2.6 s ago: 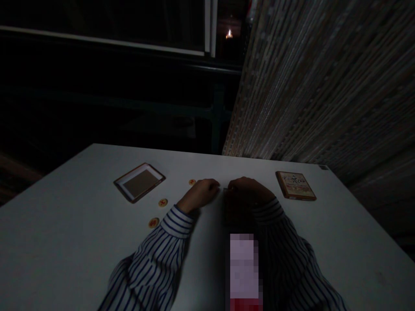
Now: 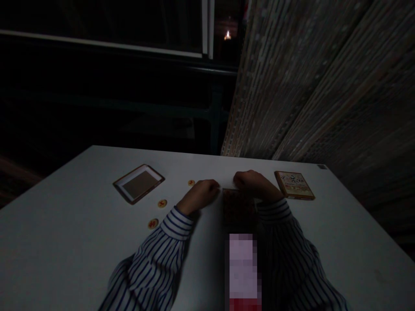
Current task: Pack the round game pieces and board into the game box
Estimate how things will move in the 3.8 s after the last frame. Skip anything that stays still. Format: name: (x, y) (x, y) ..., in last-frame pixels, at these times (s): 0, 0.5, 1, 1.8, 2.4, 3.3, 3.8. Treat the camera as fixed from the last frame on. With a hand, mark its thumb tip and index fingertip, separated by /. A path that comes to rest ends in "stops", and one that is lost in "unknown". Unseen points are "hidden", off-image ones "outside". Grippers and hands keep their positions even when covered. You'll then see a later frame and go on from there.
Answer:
left hand: (218, 189)/(220, 190) (222, 189)/(223, 194) (216, 207)/(217, 200) (225, 225)/(227, 210) (224, 222)/(227, 210) (221, 221)/(225, 209) (211, 211)/(210, 199)
right hand: (238, 181)/(236, 182) (241, 175)/(238, 177) (246, 181)/(240, 177) (256, 205)/(251, 199) (256, 207)/(248, 200) (254, 208)/(246, 199) (256, 200)/(250, 192)

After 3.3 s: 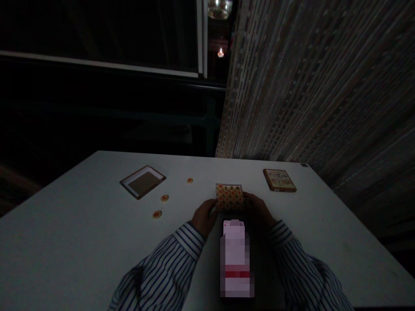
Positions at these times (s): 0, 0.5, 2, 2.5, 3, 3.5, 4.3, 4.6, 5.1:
round yellow game piece: (189, 181) (189, 181) (190, 182) (189, 182) (192, 183) (190, 180) (194, 181) (197, 183) (205, 186)
left hand: (216, 211)/(220, 201) (207, 202)/(206, 193) (187, 185)/(187, 178) (187, 185)/(187, 177) (188, 187)/(189, 179) (186, 180)/(186, 177) (193, 182)/(192, 179) (196, 183)/(195, 180) (204, 185)/(203, 183)
right hand: (245, 200)/(238, 193) (245, 192)/(241, 187) (193, 183)/(192, 183) (191, 182)/(191, 182) (193, 185)/(193, 184) (190, 181)/(192, 184) (200, 181)/(198, 176) (209, 183)/(206, 178) (213, 194)/(213, 176)

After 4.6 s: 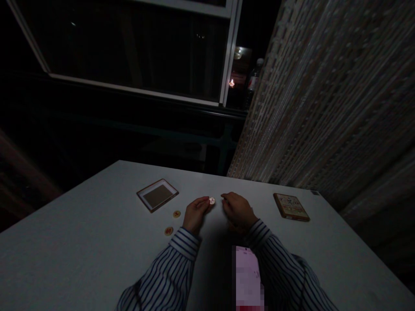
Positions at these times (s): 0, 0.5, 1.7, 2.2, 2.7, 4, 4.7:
round yellow game piece: (211, 201) (220, 205) (231, 209) (230, 208) (231, 211) hidden hidden
left hand: (211, 201)/(209, 198) (220, 204)/(217, 201) (232, 210)/(231, 205) (230, 209)/(230, 204) (230, 210)/(229, 209) (235, 217)/(235, 211) (234, 215)/(233, 211)
right hand: (223, 202)/(220, 197) (227, 214)/(228, 196) (233, 214)/(229, 206) (232, 212)/(228, 208) (233, 214)/(229, 207) (239, 218)/(237, 215) (239, 217)/(236, 213)

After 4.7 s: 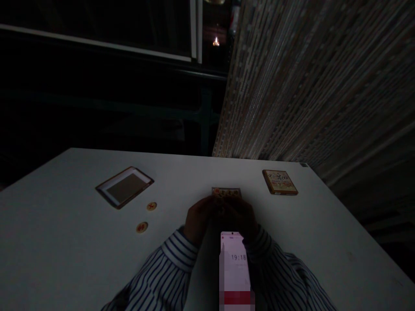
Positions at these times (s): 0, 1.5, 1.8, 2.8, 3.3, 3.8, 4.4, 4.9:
round yellow game piece: hidden (222, 190) (224, 182) (223, 183) hidden hidden hidden hidden
left hand: (217, 202)/(217, 196) (221, 191)/(220, 186) (224, 182)/(223, 179) (222, 182)/(224, 181) (214, 185)/(216, 184) (214, 188)/(216, 188) (212, 188)/(215, 188) (214, 190)/(217, 192)
right hand: (222, 204)/(219, 200) (223, 195)/(218, 188) (225, 187)/(222, 178) (223, 188)/(220, 182) (228, 191)/(224, 185) (227, 193)/(225, 189) stops

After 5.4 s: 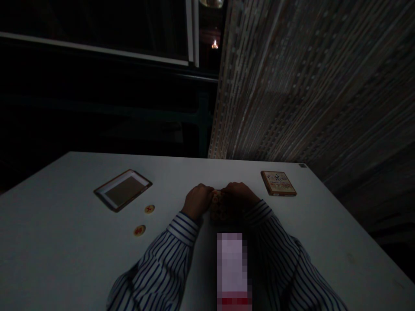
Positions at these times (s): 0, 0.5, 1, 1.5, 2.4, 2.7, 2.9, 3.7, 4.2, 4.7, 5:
left hand: (212, 192)/(215, 192) (213, 193)/(214, 192) (214, 192)/(215, 192) (211, 191)/(213, 190) (205, 188)/(207, 188) (201, 191)/(202, 192) (197, 194)/(197, 195) (159, 203)/(163, 200) (145, 210)/(146, 205) (147, 212)/(149, 215) (144, 214)/(150, 212)
right hand: (224, 195)/(222, 193) (224, 196)/(221, 193) (223, 195)/(222, 194) (228, 192)/(223, 187) (230, 187)/(225, 184) (229, 188)/(223, 185) (226, 189)/(221, 186) (205, 195)/(200, 192) (187, 202)/(187, 201) (168, 211)/(170, 208) (159, 213)/(161, 208)

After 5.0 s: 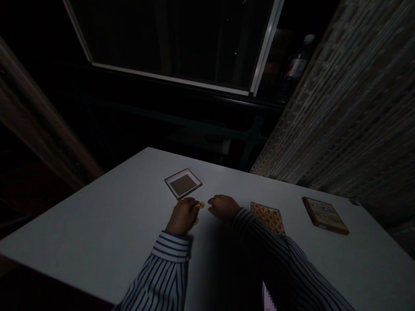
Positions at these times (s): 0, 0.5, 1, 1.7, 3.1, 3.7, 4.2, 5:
round yellow game piece: (201, 205) (201, 205) (201, 206) (202, 200) (214, 198) (227, 201) (238, 206) (254, 206)
left hand: (199, 206)/(202, 206) (196, 206)/(200, 205) (195, 206)/(200, 205) (198, 200)/(202, 198) (212, 199)/(212, 196) (226, 202)/(224, 198) (239, 207)/(236, 203) (255, 208)/(253, 204)
right hand: (210, 209)/(209, 206) (202, 208)/(205, 205) (201, 207)/(203, 206) (202, 202)/(204, 200) (214, 203)/(213, 196) (227, 206)/(225, 199) (239, 210)/(236, 203) (255, 211)/(251, 203)

